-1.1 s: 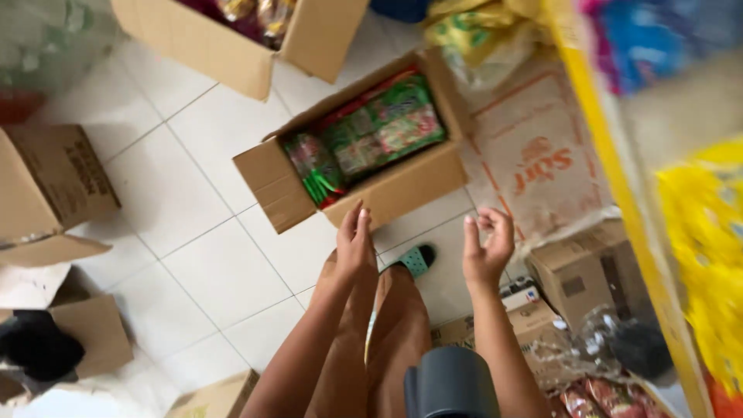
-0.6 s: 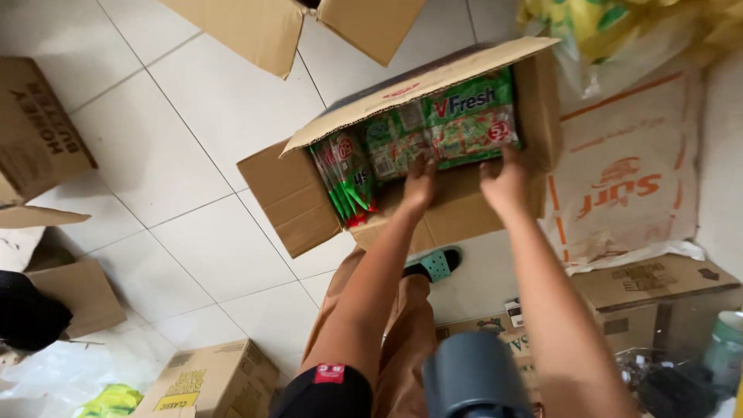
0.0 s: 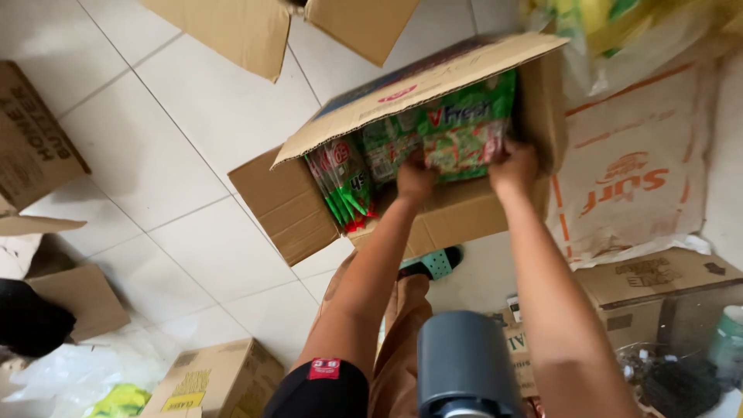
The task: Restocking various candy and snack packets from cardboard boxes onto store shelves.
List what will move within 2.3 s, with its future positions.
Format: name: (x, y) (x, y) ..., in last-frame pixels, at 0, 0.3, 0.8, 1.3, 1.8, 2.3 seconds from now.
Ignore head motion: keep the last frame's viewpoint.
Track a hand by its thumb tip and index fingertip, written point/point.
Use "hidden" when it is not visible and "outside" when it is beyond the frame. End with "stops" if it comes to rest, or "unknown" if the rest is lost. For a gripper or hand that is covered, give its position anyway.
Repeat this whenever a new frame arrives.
green VFresh candy packet: (467, 130) (467, 148) outside outside outside outside
left hand: (439, 166)/(429, 150) (433, 188)/(425, 168) (525, 392)/(533, 360) outside outside outside
right hand: (494, 152)/(496, 142) (504, 179)/(503, 173) outside/(657, 416) outside outside outside

